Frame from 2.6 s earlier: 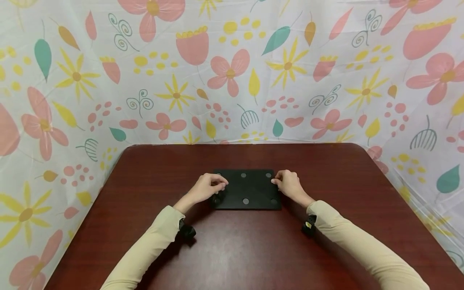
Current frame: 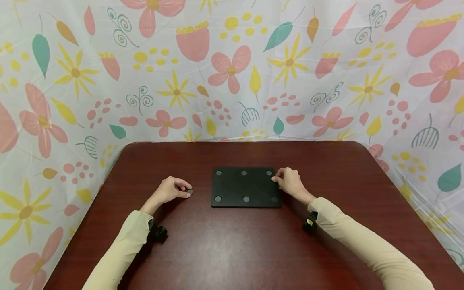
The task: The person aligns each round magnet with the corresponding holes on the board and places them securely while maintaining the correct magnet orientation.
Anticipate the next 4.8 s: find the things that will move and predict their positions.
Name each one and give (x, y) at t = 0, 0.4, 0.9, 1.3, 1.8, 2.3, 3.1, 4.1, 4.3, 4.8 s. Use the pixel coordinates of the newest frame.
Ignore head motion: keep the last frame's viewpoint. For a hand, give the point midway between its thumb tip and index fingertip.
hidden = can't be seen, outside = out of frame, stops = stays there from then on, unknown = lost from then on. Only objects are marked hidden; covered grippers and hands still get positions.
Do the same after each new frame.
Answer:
round gray magnet: (190, 192) (190, 191) (190, 190) (191, 188) (192, 188) (196, 188) (206, 191) (210, 191) (212, 192) (218, 194)
left hand: (198, 193) (198, 194) (199, 192) (199, 190) (200, 189) (205, 189) (213, 192) (218, 192) (220, 193) (225, 195)

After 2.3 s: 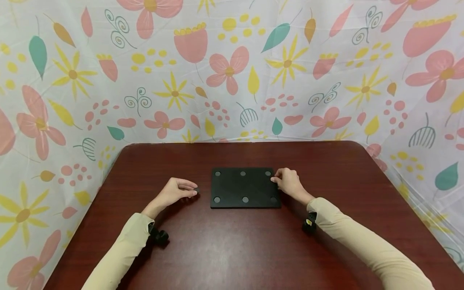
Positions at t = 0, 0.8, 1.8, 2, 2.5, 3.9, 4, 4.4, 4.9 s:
round gray magnet: (195, 189) (205, 191) (209, 192) (211, 193) (217, 194) (224, 197) (224, 197) (224, 197) (226, 193)
left hand: (204, 190) (212, 193) (217, 193) (219, 194) (224, 196) (231, 198) (231, 198) (232, 198) (234, 194)

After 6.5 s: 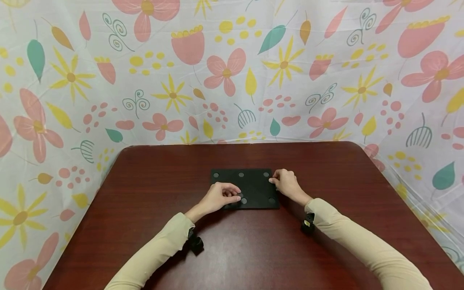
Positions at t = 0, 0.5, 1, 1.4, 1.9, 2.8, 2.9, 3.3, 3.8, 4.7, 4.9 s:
round gray magnet: (240, 195) (245, 196) (249, 197) (252, 195) (254, 195) (263, 197) (264, 197) (268, 197) (268, 198) (272, 200) (272, 201)
left hand: (248, 196) (253, 197) (258, 198) (260, 197) (263, 197) (272, 198) (273, 198) (277, 199) (278, 199) (281, 201) (281, 202)

